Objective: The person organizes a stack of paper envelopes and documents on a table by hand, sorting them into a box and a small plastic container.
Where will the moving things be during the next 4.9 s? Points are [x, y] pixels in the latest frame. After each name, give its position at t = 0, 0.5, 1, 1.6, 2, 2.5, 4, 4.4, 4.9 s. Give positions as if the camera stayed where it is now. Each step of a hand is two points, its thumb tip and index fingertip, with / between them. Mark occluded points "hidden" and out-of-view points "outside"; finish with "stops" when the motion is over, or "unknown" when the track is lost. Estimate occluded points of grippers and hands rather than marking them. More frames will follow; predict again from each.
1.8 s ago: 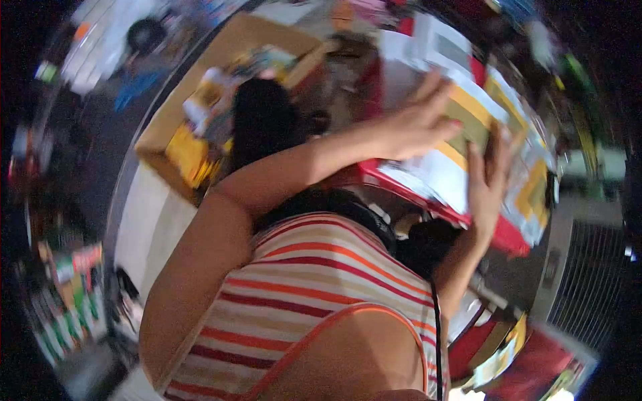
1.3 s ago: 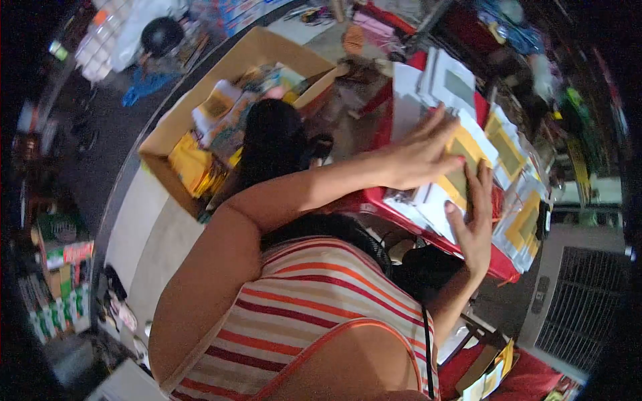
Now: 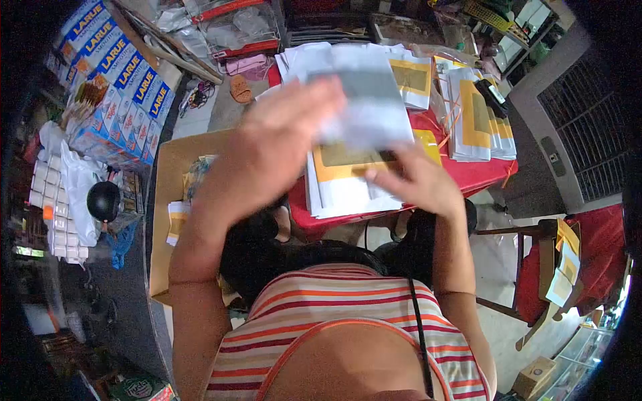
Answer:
white paper sheet with silver patch: [359, 95] [352, 152] [350, 154] [350, 154] [350, 154] hidden hidden hidden hidden
paper sheet with yellow and gold patch: [409, 78] [409, 78] [412, 50] [409, 93] [349, 128] [346, 151] stops
thin orange string: hidden hidden hidden hidden hidden hidden [291, 163] [270, 159] [300, 108]
left hand: [317, 131]/[337, 99] [335, 198]/[356, 173] [350, 212]/[355, 167] [299, 161]/[309, 136] [306, 164]/[306, 128] [310, 159]/[298, 114] [279, 179]/[287, 189] [252, 157]/[258, 148] [311, 125]/[319, 125]
right hand: [368, 177]/[370, 123] [421, 103]/[411, 82] [460, 82]/[446, 62] [473, 135]/[457, 104] [399, 181]/[360, 153] [380, 208]/[359, 174] unknown

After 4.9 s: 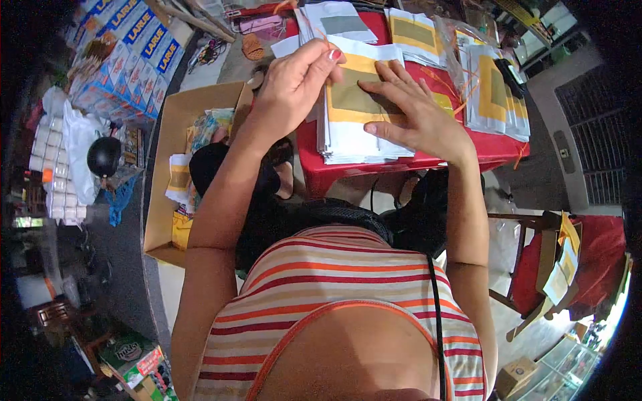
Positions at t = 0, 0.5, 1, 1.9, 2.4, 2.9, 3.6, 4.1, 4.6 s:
thin orange string: [323, 40] [379, 49] [387, 52] [404, 79] [408, 66] [346, 38] hidden hidden hidden
left hand: [334, 55]/[340, 61] [374, 54]/[380, 68] [379, 59]/[388, 74] [389, 66]/[394, 76] [396, 77]/[397, 84] [334, 32]/[350, 36] [332, 39]/[336, 15] [339, 34]/[339, 27] [323, 15]/[330, 11]
right hand: [369, 131]/[368, 83] [365, 136]/[369, 82] [416, 111]/[416, 94] [425, 85]/[426, 81] [423, 71]/[421, 61] [386, 112]/[385, 58] [379, 127]/[374, 70] [384, 111]/[377, 63] [420, 38]/[424, 15]

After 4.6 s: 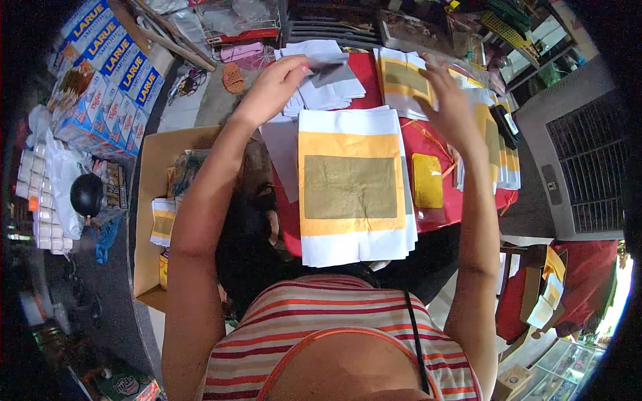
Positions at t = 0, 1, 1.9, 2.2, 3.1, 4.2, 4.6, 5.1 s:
white paper sheet with silver patch: [327, 68] [355, 197] hidden hidden [339, 206] [339, 206] [339, 206] hidden
paper sheet with yellow and gold patch: [405, 80] [424, 77] [361, 181] [362, 184] [294, 130] [350, 98] [384, 194] [340, 197]
left hand: [307, 72]/[314, 63] [334, 256]/[362, 233] [290, 109]/[287, 78] [321, 98]/[331, 78] [289, 156]/[308, 134] [304, 106]/[313, 78] [287, 100]/[307, 82] [308, 106]/[308, 92]
right hand: [416, 97]/[422, 68] [437, 94]/[435, 86] [352, 254]/[353, 207] [338, 273]/[351, 214] [390, 161]/[378, 125] [449, 98]/[432, 88] [472, 185]/[466, 172] [414, 227]/[396, 211]

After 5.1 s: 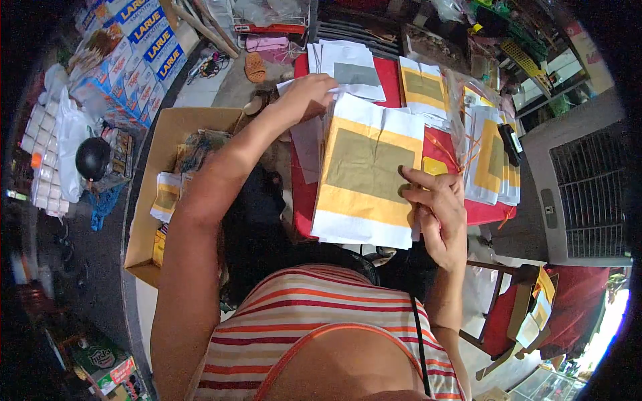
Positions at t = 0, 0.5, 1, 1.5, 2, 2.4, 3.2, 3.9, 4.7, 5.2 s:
paper sheet with yellow and gold patch: [369, 168] [377, 165] [395, 224] hidden hidden hidden hidden hidden hidden hidden
white paper sheet with silver patch: [349, 72] [347, 52] [409, 156] [398, 167] [385, 185] [384, 184] [384, 184] hidden hidden hidden
paper sheet with yellow and gold patch: [424, 87] [424, 87] [424, 87] [430, 83] [466, 92] [488, 114] [399, 174] [380, 175] [378, 175] hidden
white paper sheet with silver patch: hidden [358, 72] [358, 72] [358, 72] [358, 72] [358, 72] [358, 72] [358, 72] [362, 41] [384, 181]
left hand: [334, 99]/[335, 87] [323, 58]/[325, 56] [331, 195]/[358, 173] [342, 243]/[366, 216] [367, 252]/[371, 215] [372, 240]/[373, 213] [365, 192]/[358, 158] [334, 87]/[334, 59] [338, 44]/[347, 42] [356, 238]/[383, 213]
right hand: [425, 214]/[411, 196] [428, 215]/[413, 197] [432, 125]/[442, 102] [426, 129]/[428, 115] [497, 109]/[489, 100] [517, 159]/[515, 137] [385, 244]/[395, 198] [390, 211]/[401, 162] [389, 214]/[401, 163] [440, 163]/[452, 126]

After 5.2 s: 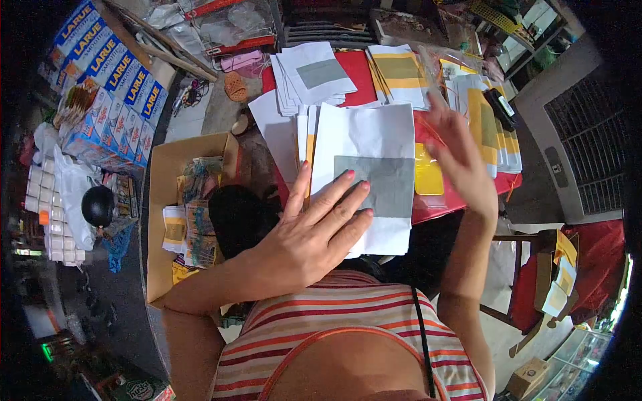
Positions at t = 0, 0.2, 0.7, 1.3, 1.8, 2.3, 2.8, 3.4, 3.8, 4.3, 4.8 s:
paper sheet with yellow and gold patch: [397, 72] [397, 72] [396, 70] [419, 131] [335, 165] [338, 167] [344, 174] [360, 220] hidden hidden hidden
white paper sheet with silver patch: [316, 71] [316, 71] [316, 71] [316, 71] [316, 71] [316, 71] [318, 79] [351, 125] [349, 185] [342, 201] [342, 201]
paper sheet with yellow and gold patch: hidden hidden hidden hidden [385, 71] [385, 71] [385, 71] [385, 71] [396, 77] [454, 72] [321, 253]
left hand: [341, 246]/[362, 217] [352, 265]/[367, 217] [357, 266]/[377, 215] [368, 264]/[363, 199] [318, 196]/[289, 135] [280, 105]/[276, 71] [310, 86]/[309, 82] [284, 172]/[300, 137] [332, 246]/[354, 216] [338, 257]/[355, 233] [354, 269]/[345, 224]
right hand: [420, 149]/[425, 106] [391, 98]/[406, 66] [412, 97]/[411, 80] [490, 157]/[495, 118] [350, 253]/[371, 180] [358, 219]/[368, 175] [368, 226]/[375, 191] [402, 98]/[415, 68] [399, 105]/[401, 88] [501, 70]/[486, 55] [413, 228]/[393, 178]

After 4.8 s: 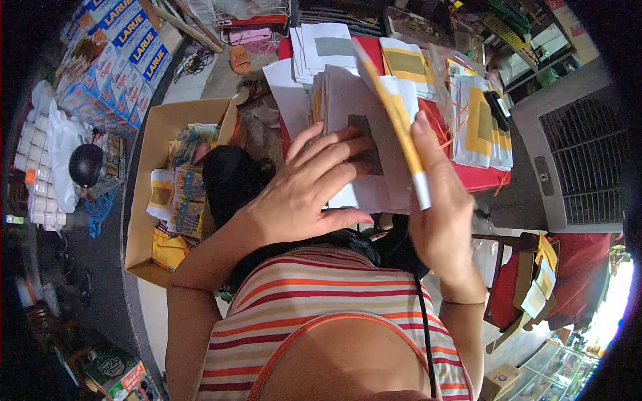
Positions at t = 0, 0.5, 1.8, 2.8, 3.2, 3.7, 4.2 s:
paper sheet with yellow and gold patch: [396, 120] [386, 137] [360, 138] [364, 130] stops
left hand: [362, 220]/[359, 172] [352, 176]/[337, 155] [343, 123]/[327, 85] [373, 94]/[354, 38] [373, 101]/[350, 75] [371, 100]/[360, 86] [273, 128]/[284, 142]
right hand: [424, 179]/[416, 124] [352, 209]/[373, 146] [393, 137]/[394, 105] [441, 203]/[438, 173] [364, 228]/[355, 220] [377, 171]/[379, 128] [360, 177]/[366, 134]

